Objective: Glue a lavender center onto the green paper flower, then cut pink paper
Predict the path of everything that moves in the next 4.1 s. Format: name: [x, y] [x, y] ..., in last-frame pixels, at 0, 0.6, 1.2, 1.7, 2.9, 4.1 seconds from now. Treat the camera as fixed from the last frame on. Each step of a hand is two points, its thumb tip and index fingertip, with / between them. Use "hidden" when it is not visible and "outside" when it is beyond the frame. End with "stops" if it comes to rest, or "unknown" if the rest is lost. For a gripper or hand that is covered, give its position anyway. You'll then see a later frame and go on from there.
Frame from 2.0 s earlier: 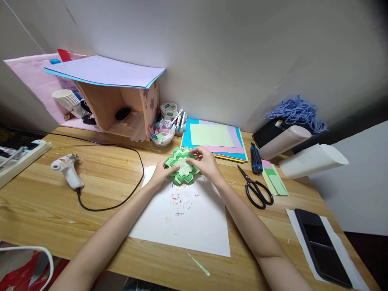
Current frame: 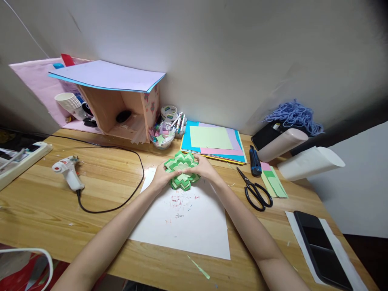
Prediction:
green layered paper flower: [182, 171] [182, 172] [186, 179] [195, 189] [196, 186] [199, 184]
left hand: [183, 171]/[179, 163] [183, 171]/[180, 164] [183, 174]/[182, 170] [191, 181]/[189, 179] [194, 181]/[190, 178] [195, 182]/[193, 174]
right hand: [183, 172]/[184, 160] [184, 171]/[184, 163] [206, 178]/[207, 174] [203, 180]/[203, 181] [200, 181]/[204, 172] [205, 181]/[203, 174]

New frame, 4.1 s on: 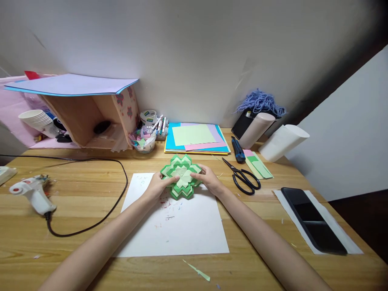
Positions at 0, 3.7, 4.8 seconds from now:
green layered paper flower: [182, 177] [195, 159] [195, 159]
left hand: [180, 177]/[178, 171] [192, 157]/[198, 152] [255, 170]/[260, 171]
right hand: [190, 175]/[188, 169] [205, 141]/[205, 137] [266, 162]/[262, 165]

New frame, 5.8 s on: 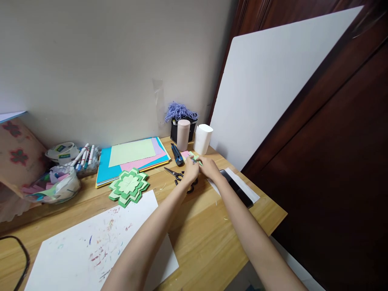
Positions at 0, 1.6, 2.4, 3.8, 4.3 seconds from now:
lavender paper piece: hidden hidden hidden [189, 163] [126, 214]
bunch of green paper strips: [196, 158] [196, 156] [196, 157] [195, 160] [195, 167]
left hand: [196, 165]/[195, 156] [196, 159]/[196, 160] [193, 158]/[191, 159] [188, 167]/[188, 168] [128, 220]/[129, 222]
right hand: [198, 163]/[195, 161] [198, 162]/[198, 161] [199, 164]/[196, 163] [196, 166]/[194, 164] [145, 202]/[145, 203]

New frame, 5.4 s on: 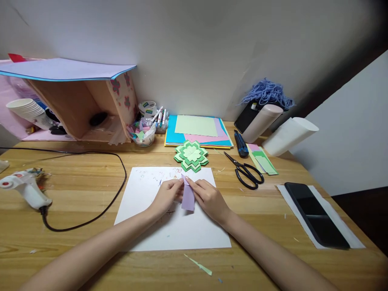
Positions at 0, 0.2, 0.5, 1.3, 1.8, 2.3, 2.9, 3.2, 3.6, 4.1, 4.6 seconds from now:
lavender paper piece: [188, 196] [186, 198] [189, 199] [191, 190] [188, 192] [186, 201] [189, 199] [186, 199] [186, 199] [195, 201] [195, 193]
left hand: [188, 180]/[189, 191] [190, 184]/[191, 189] [192, 190]/[193, 195] [189, 187]/[186, 181] [190, 187]/[185, 180] [190, 188]/[191, 191] [191, 189]/[190, 193] [190, 187]/[188, 191] [190, 185]/[189, 188] [189, 184]/[187, 188] [186, 183]/[185, 186]
right hand: [193, 191]/[185, 178] [194, 189]/[186, 178] [193, 184]/[193, 186] [193, 185]/[193, 186] [194, 183]/[193, 186] [193, 183]/[193, 185] [193, 184]/[194, 188] [192, 184]/[193, 188] [190, 187]/[194, 192] [192, 186]/[193, 190] [199, 182]/[201, 185]

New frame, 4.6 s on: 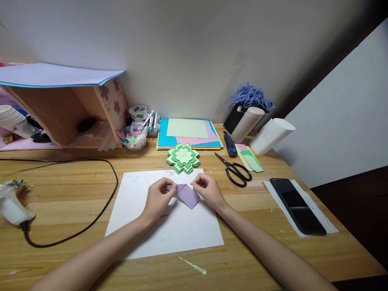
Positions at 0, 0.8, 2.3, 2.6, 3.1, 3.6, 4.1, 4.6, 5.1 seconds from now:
lavender paper piece: [187, 195] [202, 199] [210, 154] [213, 153] [212, 152] [212, 152] [213, 158] [204, 161] [212, 170]
black scissors: [235, 171] [235, 171] [221, 184] [221, 184] [220, 185] [219, 184] [220, 185] [225, 171] [239, 167]
left hand: [178, 185]/[177, 189] [185, 188]/[186, 185] [207, 155]/[202, 161] [208, 156]/[202, 161] [208, 156]/[203, 162] [206, 153]/[202, 159] [211, 158]/[205, 164] [208, 158]/[204, 164] [216, 170]/[208, 165]
right hand: [191, 184]/[193, 187] [194, 188]/[195, 191] [220, 177]/[204, 187] [221, 177]/[204, 188] [213, 181]/[208, 189] [209, 184]/[210, 189] [209, 183]/[209, 189] [220, 173]/[224, 177] [214, 174]/[210, 178]

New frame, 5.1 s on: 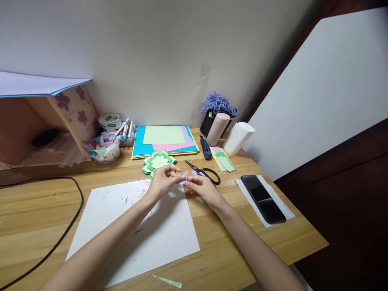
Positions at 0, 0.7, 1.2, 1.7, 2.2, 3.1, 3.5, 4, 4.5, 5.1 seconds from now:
left hand: [187, 177]/[181, 172] [186, 178]/[187, 177] [187, 177]/[188, 179] [188, 178]/[187, 184] [186, 178]/[185, 178] [191, 177]/[188, 179] [190, 177]/[187, 179] [188, 180]/[186, 186] stops
right hand: [186, 180]/[184, 184] [187, 179]/[186, 182] [187, 182]/[189, 185] [185, 185]/[191, 187] [193, 180]/[186, 179] [191, 176]/[193, 176] [191, 176]/[191, 175] [190, 177]/[189, 179] [188, 181]/[189, 182] [188, 182]/[189, 182]

